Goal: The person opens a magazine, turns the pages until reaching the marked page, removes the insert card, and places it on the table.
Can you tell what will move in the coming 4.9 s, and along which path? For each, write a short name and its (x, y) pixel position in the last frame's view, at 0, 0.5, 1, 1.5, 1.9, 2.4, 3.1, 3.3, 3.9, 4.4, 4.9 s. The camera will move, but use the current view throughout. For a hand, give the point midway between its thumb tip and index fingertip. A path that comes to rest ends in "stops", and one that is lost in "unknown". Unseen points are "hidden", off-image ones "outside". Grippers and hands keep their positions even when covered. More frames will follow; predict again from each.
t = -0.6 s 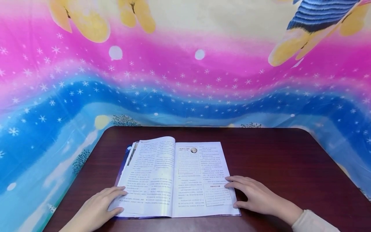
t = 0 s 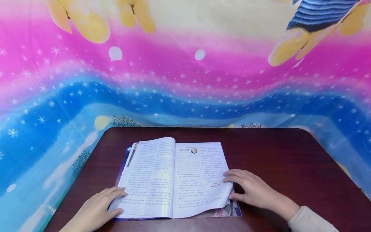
left hand: (127, 206) (128, 204) (148, 197) (179, 188) (198, 183) (200, 180) (187, 176) (178, 174) (151, 172) (134, 182) (127, 195)
right hand: (228, 190) (225, 185) (217, 177) (210, 173) (205, 171) (203, 170) (211, 166) (213, 169) (222, 180) (230, 188) (232, 197)

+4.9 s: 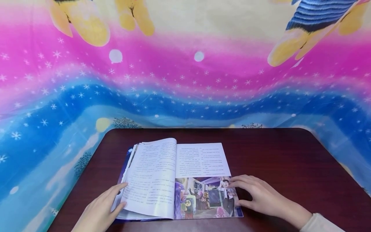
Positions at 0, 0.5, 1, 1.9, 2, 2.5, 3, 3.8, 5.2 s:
left hand: (128, 196) (126, 202) (125, 205) (126, 206) (125, 206) (126, 205) (131, 195) (173, 189) (184, 175)
right hand: (233, 197) (234, 202) (233, 202) (231, 197) (231, 195) (228, 186) (223, 181) (210, 174) (206, 174)

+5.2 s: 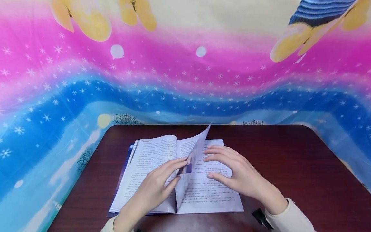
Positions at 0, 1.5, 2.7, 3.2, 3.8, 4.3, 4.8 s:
left hand: (186, 170) (140, 182) (130, 199) (129, 202) (128, 203) (129, 202) (132, 200)
right hand: (207, 169) (230, 190) (237, 199) (237, 199) (235, 193) (230, 182) (224, 176)

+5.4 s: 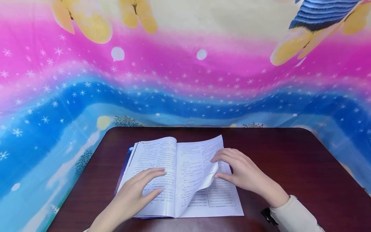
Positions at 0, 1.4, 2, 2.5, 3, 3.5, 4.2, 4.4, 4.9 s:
left hand: (166, 183) (199, 174) (185, 171) (171, 172) (153, 175) (138, 182) (128, 191) (128, 195) (128, 200)
right hand: (215, 171) (206, 165) (213, 165) (219, 170) (225, 176) (233, 183) (237, 195) (236, 197) (235, 201)

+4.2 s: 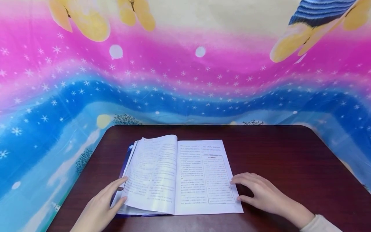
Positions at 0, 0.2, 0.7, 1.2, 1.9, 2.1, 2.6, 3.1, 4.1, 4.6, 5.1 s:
left hand: (128, 190) (128, 193) (128, 198) (128, 200) (128, 202) (128, 203) (129, 203) (129, 202) (158, 189) (184, 184) (190, 174)
right hand: (236, 192) (235, 195) (235, 199) (234, 198) (234, 196) (233, 193) (230, 187) (224, 179) (209, 168) (202, 166) (194, 165)

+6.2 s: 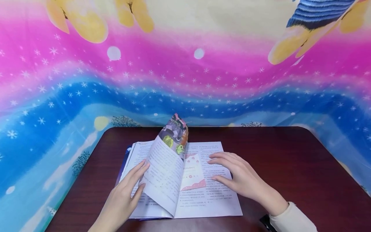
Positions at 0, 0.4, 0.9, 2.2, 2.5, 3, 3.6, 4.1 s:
pink and white insert card: (193, 172) (193, 172) (193, 172) (193, 172) (193, 172) (193, 172) (184, 174) (186, 172)
left hand: (148, 176) (136, 180) (125, 193) (128, 206) stops
right hand: (213, 172) (223, 180) (229, 188) (232, 197) (218, 183) (198, 159) (191, 158) (192, 156)

